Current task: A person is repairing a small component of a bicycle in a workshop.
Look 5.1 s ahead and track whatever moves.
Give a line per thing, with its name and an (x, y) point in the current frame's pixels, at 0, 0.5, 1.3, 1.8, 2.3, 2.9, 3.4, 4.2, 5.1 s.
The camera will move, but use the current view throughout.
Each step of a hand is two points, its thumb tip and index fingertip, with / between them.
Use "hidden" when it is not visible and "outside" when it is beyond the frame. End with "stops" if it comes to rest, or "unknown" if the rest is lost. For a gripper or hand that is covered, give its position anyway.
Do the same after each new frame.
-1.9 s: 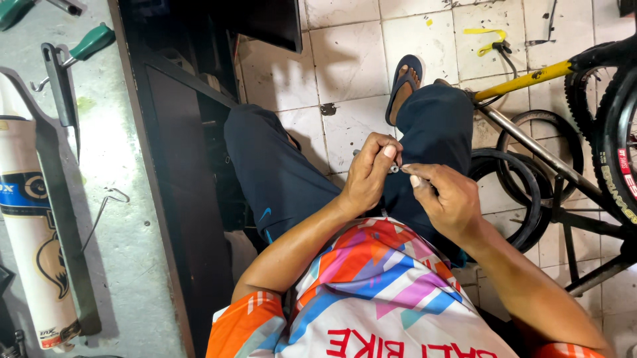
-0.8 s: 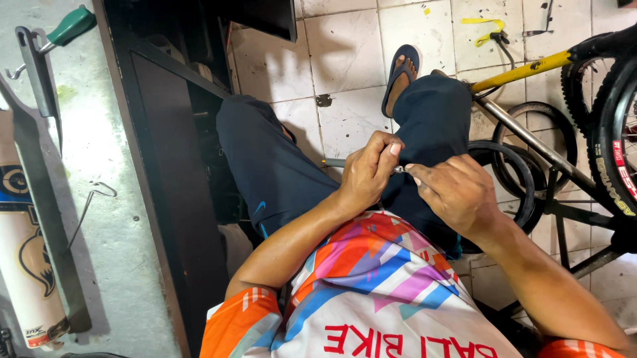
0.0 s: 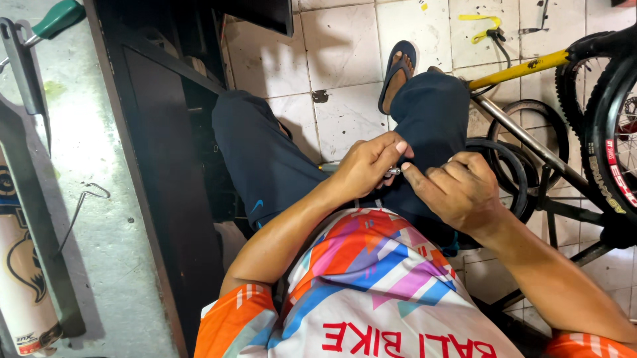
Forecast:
slim metal shaft with hollow silver tip: (393, 171) (393, 174) (391, 178) (397, 173) (395, 159) (421, 152) (424, 154) (428, 158) (419, 159)
left hand: (401, 143)/(407, 157) (401, 146)/(414, 152) (400, 147)/(413, 158) (404, 150)/(411, 140) (396, 133)/(413, 129) (425, 154)/(438, 146) (430, 157)/(439, 147) (426, 161)/(436, 156) (422, 164)/(427, 156)
right hand: (416, 172)/(407, 166) (424, 169)/(418, 158) (413, 182)/(413, 168) (414, 183)/(412, 172) (408, 146)/(401, 141) (403, 135)/(409, 125) (423, 133)/(419, 126) (450, 167)/(443, 159) (450, 168)/(445, 159)

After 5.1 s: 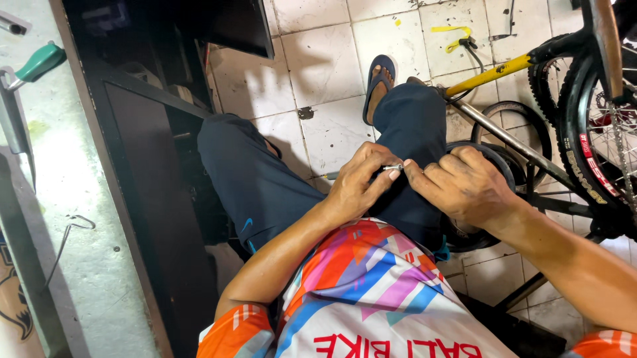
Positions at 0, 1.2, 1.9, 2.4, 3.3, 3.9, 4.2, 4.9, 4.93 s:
slim metal shaft with hollow silver tip: (393, 167) (387, 179) (386, 178) (382, 172) (388, 173) (391, 181) stops
left hand: (397, 171)/(401, 163) (393, 185)/(395, 177) (390, 183)/(393, 179) (388, 179)/(391, 171) (385, 175)/(397, 172) (389, 183)/(397, 179) (388, 183)/(395, 182) (395, 181)/(396, 177) (395, 181)/(395, 177)
right hand: (420, 174)/(416, 165) (415, 183)/(407, 177) (412, 180)/(405, 177) (409, 180)/(402, 173) (408, 177)/(404, 170) (415, 171)/(409, 173) (411, 173)/(410, 176) stops

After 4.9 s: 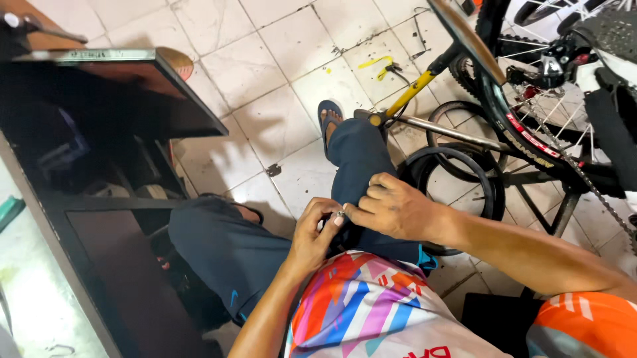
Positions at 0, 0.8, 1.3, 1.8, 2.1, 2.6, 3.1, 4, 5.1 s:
slim metal shaft with hollow silver tip: (339, 214) (337, 217) (312, 203) (287, 192) (315, 205) (292, 198) (316, 201) (330, 203) (335, 211)
thin wire pick with looped end: hidden (355, 215) (344, 197) (341, 199) (339, 201) (320, 199) (327, 200) (340, 201) (346, 211)
left hand: (340, 216)/(341, 212) (348, 215)/(346, 218) (326, 199)/(324, 206) (302, 190)/(301, 193) (330, 201)/(329, 207) (307, 197)/(306, 206) (328, 201)/(329, 204) (329, 205)/(340, 201) (335, 212)/(337, 203)
right hand: (354, 212)/(349, 210) (357, 218)/(355, 217) (353, 262)/(324, 255) (294, 219)/(285, 203) (344, 203)/(337, 198) (328, 206)/(324, 200) (346, 209)/(337, 201) (351, 209)/(343, 200) (354, 215)/(347, 207)

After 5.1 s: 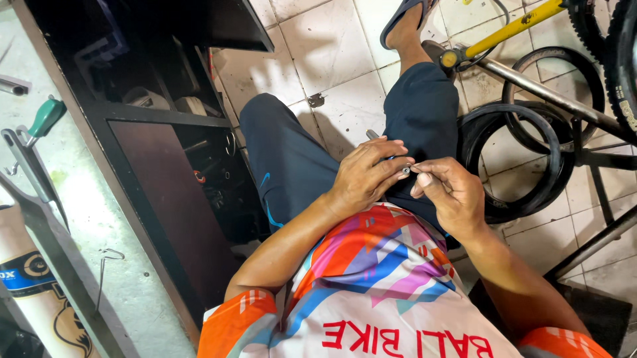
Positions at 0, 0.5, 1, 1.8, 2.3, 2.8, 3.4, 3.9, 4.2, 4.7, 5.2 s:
slim metal shaft with hollow silver tip: (405, 170) (405, 171) (405, 171) (401, 162) (396, 157) (395, 161) (397, 162) (391, 169) (393, 164) (399, 145) (378, 118)
thin wire pick with looped end: (414, 170) (414, 171) (413, 169) (412, 164) (410, 155) (407, 163) (410, 153) (411, 147) (412, 144) (421, 142) (410, 124)
left hand: (405, 171)/(411, 161) (405, 171)/(409, 163) (403, 170)/(405, 162) (399, 165)/(413, 158) (390, 158)/(403, 151) (387, 156)/(402, 161) (393, 157)/(401, 167) (394, 172)/(390, 168) (396, 167)/(393, 166) (401, 143)/(402, 146) (381, 119)/(385, 129)
right hand: (423, 176)/(416, 166) (420, 177)/(414, 169) (420, 174)/(414, 166) (418, 170)/(412, 162) (420, 166)/(416, 157) (413, 173)/(410, 160) (424, 170)/(417, 164) (420, 153)/(412, 143) (417, 149)/(411, 145) (424, 146)/(420, 140) (414, 132)/(413, 126)

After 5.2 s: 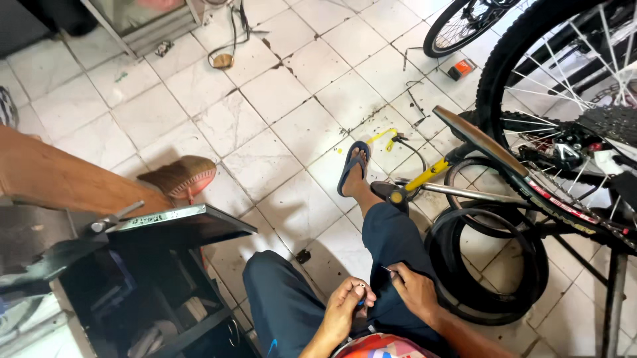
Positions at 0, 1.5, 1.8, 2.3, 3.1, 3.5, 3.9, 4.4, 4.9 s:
slim metal shaft with hollow silver tip: (360, 286) (358, 295) (358, 301) (356, 299) (363, 293) (367, 292) (362, 292) (357, 302) (347, 299)
thin wire pick with looped end: (387, 270) (379, 293) (379, 297) (378, 301) (376, 292) (377, 294) (377, 290) (377, 300) (374, 301)
left hand: (363, 287)/(369, 294) (373, 295)/(371, 301) (373, 299)/(373, 302) (372, 298)/(367, 302) (366, 293)/(367, 300) (367, 293)/(370, 293) (363, 294)/(367, 299) (372, 301)/(371, 302) (363, 294)/(359, 300)
right hand: (393, 276)/(390, 269) (387, 299)/(382, 299) (385, 302)/(378, 302) (384, 307)/(375, 306) (385, 297)/(378, 297) (383, 300)/(377, 300) (385, 295)/(377, 294) (383, 305)/(376, 308) (383, 303)/(380, 306)

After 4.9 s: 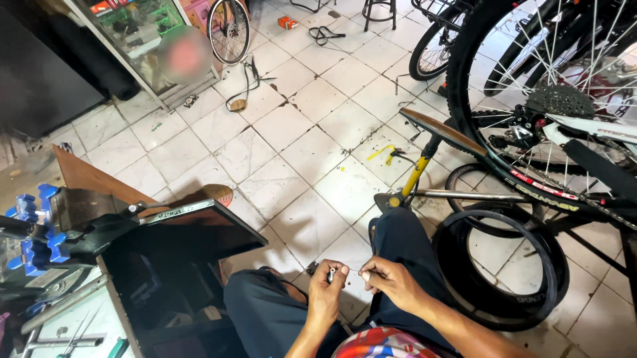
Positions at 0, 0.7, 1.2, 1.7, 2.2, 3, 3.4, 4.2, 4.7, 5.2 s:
slim metal shaft with hollow silver tip: (332, 271) (335, 270) (339, 272) (343, 270) (350, 277) (338, 260) (338, 263) (343, 265) (342, 261) (331, 267)
thin wire pick with looped end: (356, 271) (358, 273) (358, 274) (366, 263) (365, 259) (360, 254) (361, 254) (357, 252) (356, 260) (355, 268)
left hand: (345, 265)/(344, 272) (348, 267)/(346, 272) (350, 267)/(348, 272) (349, 268)/(348, 273) (354, 275)/(357, 277) (337, 262)/(346, 260) (337, 266)/(349, 267) (344, 266)/(352, 269) (341, 266)/(351, 264) (344, 265)/(343, 269)
right hand: (363, 272)/(363, 277) (364, 272)/(362, 276) (362, 275)/(357, 277) (373, 264)/(365, 265) (373, 260)/(364, 263) (370, 258)/(360, 253) (370, 259)/(362, 257) (367, 260)/(354, 252) (412, 185)/(403, 166) (361, 270)/(354, 269)

